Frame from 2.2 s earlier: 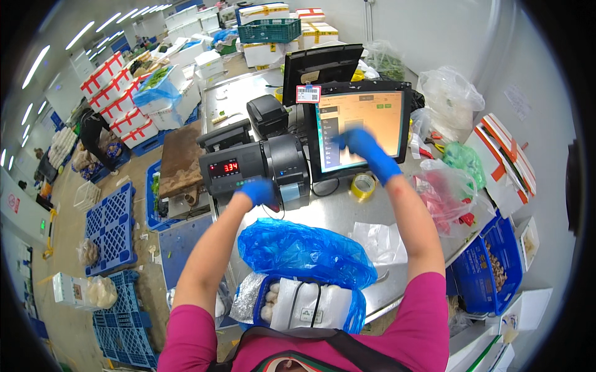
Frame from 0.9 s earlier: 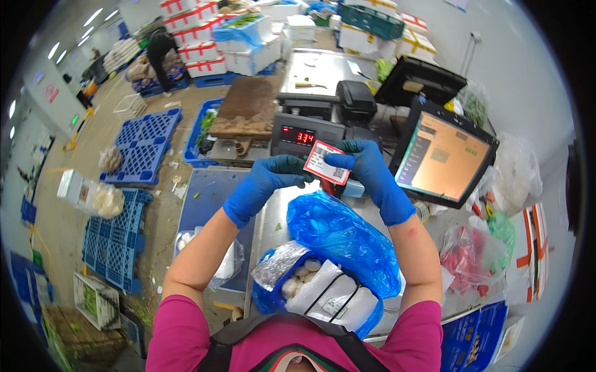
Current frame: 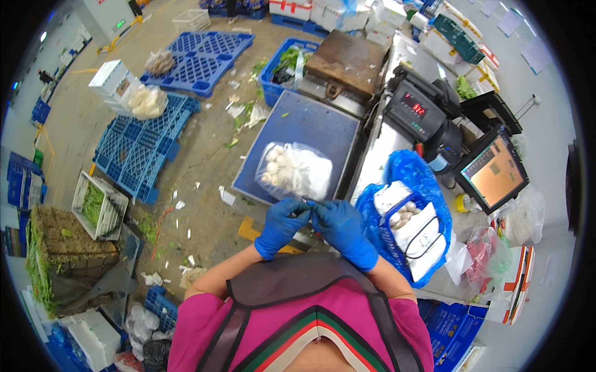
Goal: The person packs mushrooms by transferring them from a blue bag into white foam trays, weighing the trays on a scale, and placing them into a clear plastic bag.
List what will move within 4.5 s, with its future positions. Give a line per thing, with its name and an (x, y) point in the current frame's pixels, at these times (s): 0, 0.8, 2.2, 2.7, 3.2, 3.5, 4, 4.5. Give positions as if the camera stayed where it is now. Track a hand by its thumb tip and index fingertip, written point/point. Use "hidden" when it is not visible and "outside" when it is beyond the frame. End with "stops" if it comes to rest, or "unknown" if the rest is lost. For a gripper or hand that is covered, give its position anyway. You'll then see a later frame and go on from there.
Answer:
red-bordered barcode label: (308, 204) (257, 211) (265, 195) (262, 193) (263, 194) (266, 194) (265, 189) (263, 188)
left hand: (307, 214)/(308, 209) (254, 219)/(255, 218) (263, 203)/(262, 199) (259, 198)/(261, 198) (261, 199)/(261, 195) (264, 200)/(262, 196) (262, 194)/(262, 191) (261, 193)/(261, 190)
right hand: (315, 215)/(312, 206) (264, 213)/(263, 213) (268, 198)/(267, 195) (267, 199)/(263, 194) (268, 197)/(265, 193) (272, 199)/(269, 196) (270, 185)/(268, 189) (268, 192)/(267, 190)

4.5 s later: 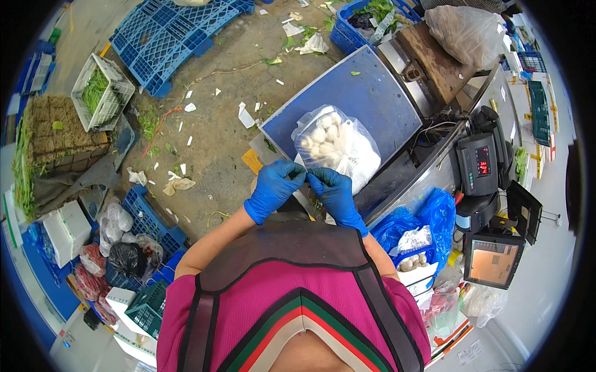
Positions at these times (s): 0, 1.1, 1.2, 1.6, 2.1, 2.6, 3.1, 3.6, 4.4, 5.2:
clear plastic bag of mushrooms: (336, 146) (336, 146) (336, 146) (334, 148) (311, 126) (225, 28) outside outside hidden hidden
red-bordered barcode label: (306, 171) (319, 130) (313, 133) (318, 128) (296, 103) hidden hidden hidden hidden hidden
white label backing paper: hidden (218, 197) (221, 197) (193, 185) (160, 158) hidden hidden hidden hidden hidden
blue plastic bag holding a mushroom basket with white padding: (410, 259) (410, 259) (410, 259) (410, 259) (410, 259) (410, 259) (410, 259) (410, 259) (410, 259) (402, 268)
left hand: (302, 177)/(302, 172) (207, 201)/(209, 202) (210, 199)/(212, 200) (185, 188)/(187, 189) (154, 162)/(157, 162) (148, 144)/(151, 145) (129, 92)/(131, 94) (186, 30)/(188, 33) (316, 176)/(318, 169) (405, 249)/(406, 245)
right hand: (310, 179)/(309, 174) (323, 151)/(319, 139) (321, 144)/(317, 133) (347, 139)/(355, 130) (331, 104)/(332, 111) (239, 25)/(240, 28) (201, 13)/(203, 15) (235, 74)/(239, 78) (294, 298)/(296, 292) (389, 282)/(389, 272)

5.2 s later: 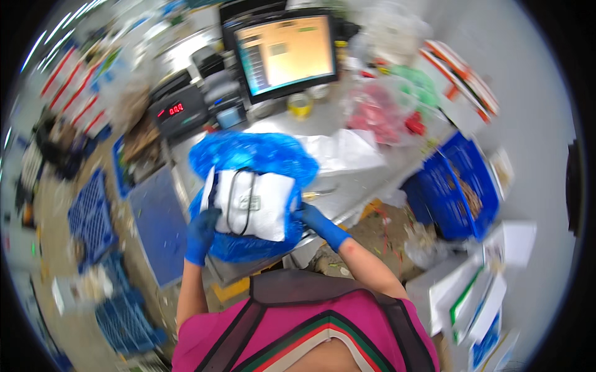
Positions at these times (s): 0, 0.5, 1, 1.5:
blue plastic bag holding a mushroom basket with white padding: (250, 208) (245, 216) (248, 218) (257, 228)
left hand: (205, 217)/(207, 213) (185, 223)/(188, 221) (283, 224)/(287, 213) (204, 210)/(214, 203)
right hand: (289, 214)/(288, 208) (298, 209)/(296, 198) (276, 190)/(260, 197) (232, 208)/(229, 197)

